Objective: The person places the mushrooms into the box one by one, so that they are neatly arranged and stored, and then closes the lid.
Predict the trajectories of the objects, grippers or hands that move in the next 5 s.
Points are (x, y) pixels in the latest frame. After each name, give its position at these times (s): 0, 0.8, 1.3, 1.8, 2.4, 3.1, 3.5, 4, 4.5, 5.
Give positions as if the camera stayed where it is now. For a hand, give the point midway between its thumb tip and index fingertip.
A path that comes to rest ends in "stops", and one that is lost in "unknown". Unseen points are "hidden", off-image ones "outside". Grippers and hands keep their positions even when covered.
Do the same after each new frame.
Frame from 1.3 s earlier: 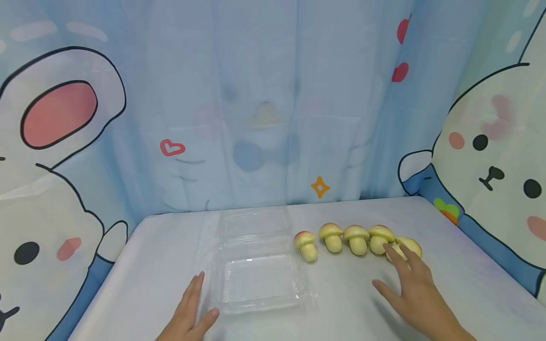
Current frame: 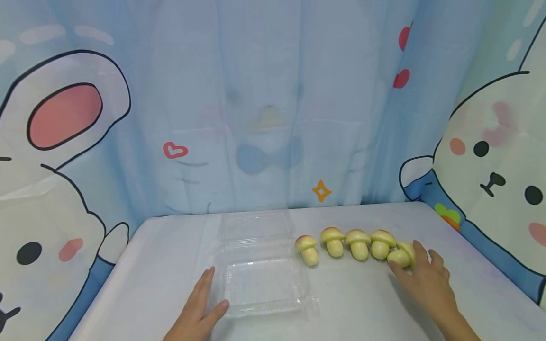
yellow toy mushroom with reddish cap: (404, 255) (402, 254) (403, 255) (409, 254) (413, 249) (392, 239) (380, 235) (361, 231) (337, 230) (316, 231)
right hand: (415, 247) (413, 245) (415, 246) (420, 245) (425, 240) (403, 233) (390, 229) (370, 226) (347, 224) (326, 226)

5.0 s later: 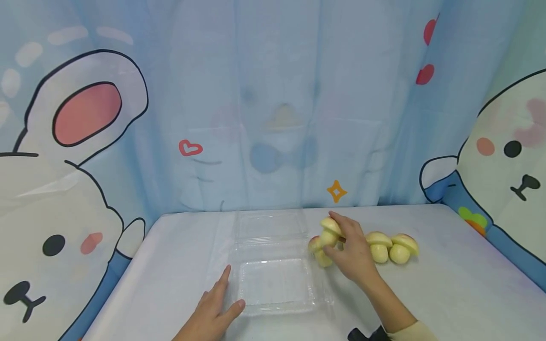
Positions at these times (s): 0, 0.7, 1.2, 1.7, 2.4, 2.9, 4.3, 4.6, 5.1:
yellow toy mushroom with reddish cap: (331, 232) (304, 236) (283, 244) (268, 251) (254, 263) (250, 267) stops
right hand: (342, 227) (315, 232) (294, 240) (279, 247) (268, 257) (264, 260) stops

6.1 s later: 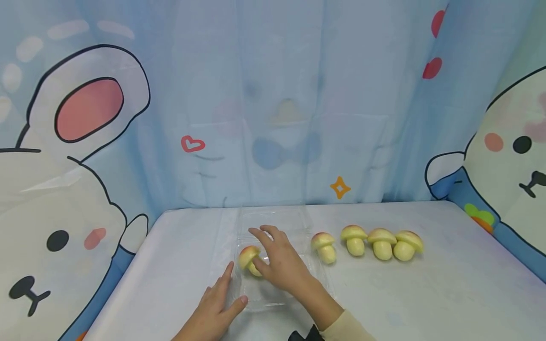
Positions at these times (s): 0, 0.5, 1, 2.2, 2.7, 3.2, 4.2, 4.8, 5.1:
right hand: (268, 243) (277, 233) (288, 228) (325, 213) (351, 209) (371, 208) (410, 214) (420, 226) (419, 232)

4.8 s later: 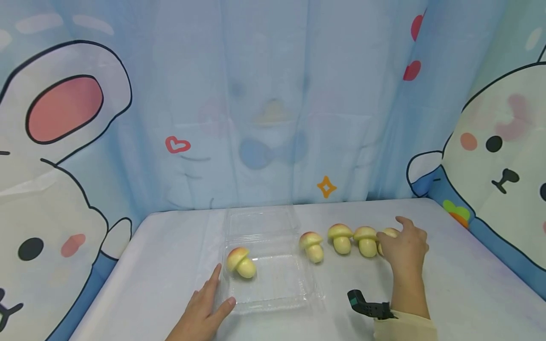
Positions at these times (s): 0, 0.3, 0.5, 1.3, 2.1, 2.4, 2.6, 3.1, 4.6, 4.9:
yellow toy mushroom with reddish cap: (388, 241) (388, 241) (389, 240) (390, 240) (389, 239) (390, 239) (392, 238) (396, 234) (381, 214) (375, 212)
right hand: (403, 223) (402, 228) (401, 231) (403, 235) (402, 235) (404, 235) (407, 234) (412, 231) (395, 211) (390, 209)

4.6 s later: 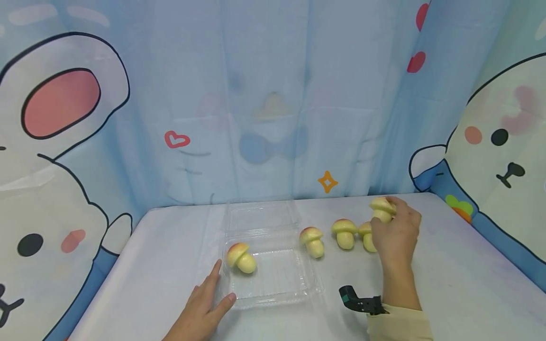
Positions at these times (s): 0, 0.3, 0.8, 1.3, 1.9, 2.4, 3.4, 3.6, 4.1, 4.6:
yellow toy mushroom with reddish cap: (383, 210) (378, 207) (366, 204) (350, 203) (335, 204) (326, 204) (302, 210) (296, 212) (285, 218) (275, 227)
right hand: (397, 207) (392, 205) (379, 201) (364, 201) (348, 201) (339, 204) (314, 211) (310, 212) (298, 219) (288, 226)

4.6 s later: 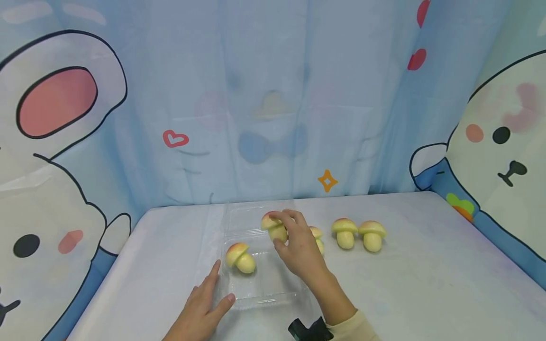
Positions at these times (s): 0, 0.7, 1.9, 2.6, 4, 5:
yellow toy mushroom with reddish cap: (275, 226) (262, 241) (261, 252) (262, 254) stops
right hand: (288, 226) (277, 241) (277, 249) (279, 250) (278, 244) (287, 225)

